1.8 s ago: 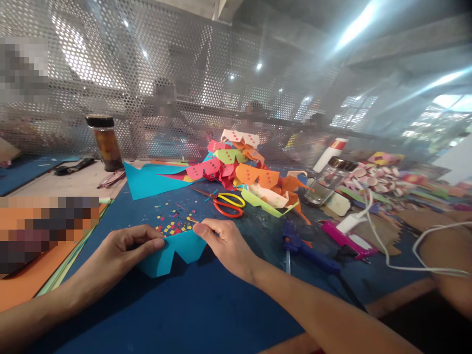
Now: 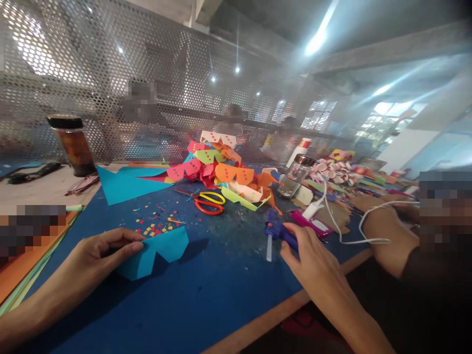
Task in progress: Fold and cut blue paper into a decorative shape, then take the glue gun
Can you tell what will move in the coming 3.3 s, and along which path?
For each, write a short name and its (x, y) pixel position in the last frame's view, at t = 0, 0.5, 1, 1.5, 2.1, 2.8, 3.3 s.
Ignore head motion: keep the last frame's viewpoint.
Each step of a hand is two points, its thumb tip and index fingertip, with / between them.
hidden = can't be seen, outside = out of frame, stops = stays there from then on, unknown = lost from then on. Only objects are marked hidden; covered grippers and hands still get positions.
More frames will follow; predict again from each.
folded blue paper cutout: (154, 249) (154, 250) (137, 254) (139, 270) (140, 272) (129, 246) (124, 239)
dark blue glue gun: (279, 231) (243, 215) (195, 206) (184, 223) (180, 230) (184, 231) (177, 243)
left hand: (148, 244)/(146, 245) (142, 246)/(147, 242) (127, 245)/(131, 247) (124, 264)/(132, 258) (123, 265)/(132, 259) (117, 241)/(119, 244) (111, 235)/(114, 235)
right hand: (285, 240)/(283, 225) (228, 230)/(225, 226) (184, 221)/(182, 222) (175, 240)/(175, 239) (174, 247)/(177, 245) (174, 243)/(186, 244) (170, 253)/(187, 255)

